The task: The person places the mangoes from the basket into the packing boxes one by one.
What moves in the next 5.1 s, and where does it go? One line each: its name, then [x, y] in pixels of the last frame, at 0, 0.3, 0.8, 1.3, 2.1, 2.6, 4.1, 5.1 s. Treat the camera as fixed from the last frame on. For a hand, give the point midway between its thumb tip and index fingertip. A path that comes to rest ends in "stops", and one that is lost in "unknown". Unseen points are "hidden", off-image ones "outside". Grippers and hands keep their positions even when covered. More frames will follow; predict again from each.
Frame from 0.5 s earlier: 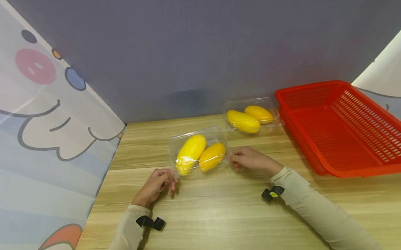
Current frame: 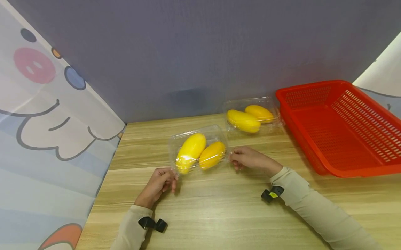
left hand: [173, 180] [173, 179] [172, 177] [170, 178] [169, 176] [169, 176] [200, 164] [199, 160]
right hand: [232, 162] [232, 162] [231, 162] [231, 163] [229, 162] [230, 164] [232, 163] [230, 173]

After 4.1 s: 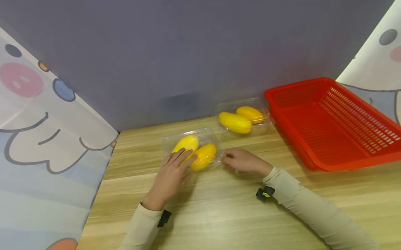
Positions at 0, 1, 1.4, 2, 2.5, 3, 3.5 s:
clear plastic box with two mangoes: [190, 150] [191, 148] [190, 144] [190, 138] [189, 133] [189, 130] [189, 128]
left hand: [193, 168] [192, 164] [191, 158] [190, 150] [189, 144] [188, 141] [188, 137]
right hand: [224, 164] [223, 175] [231, 191] [235, 206] [232, 211] [231, 212] [234, 202]

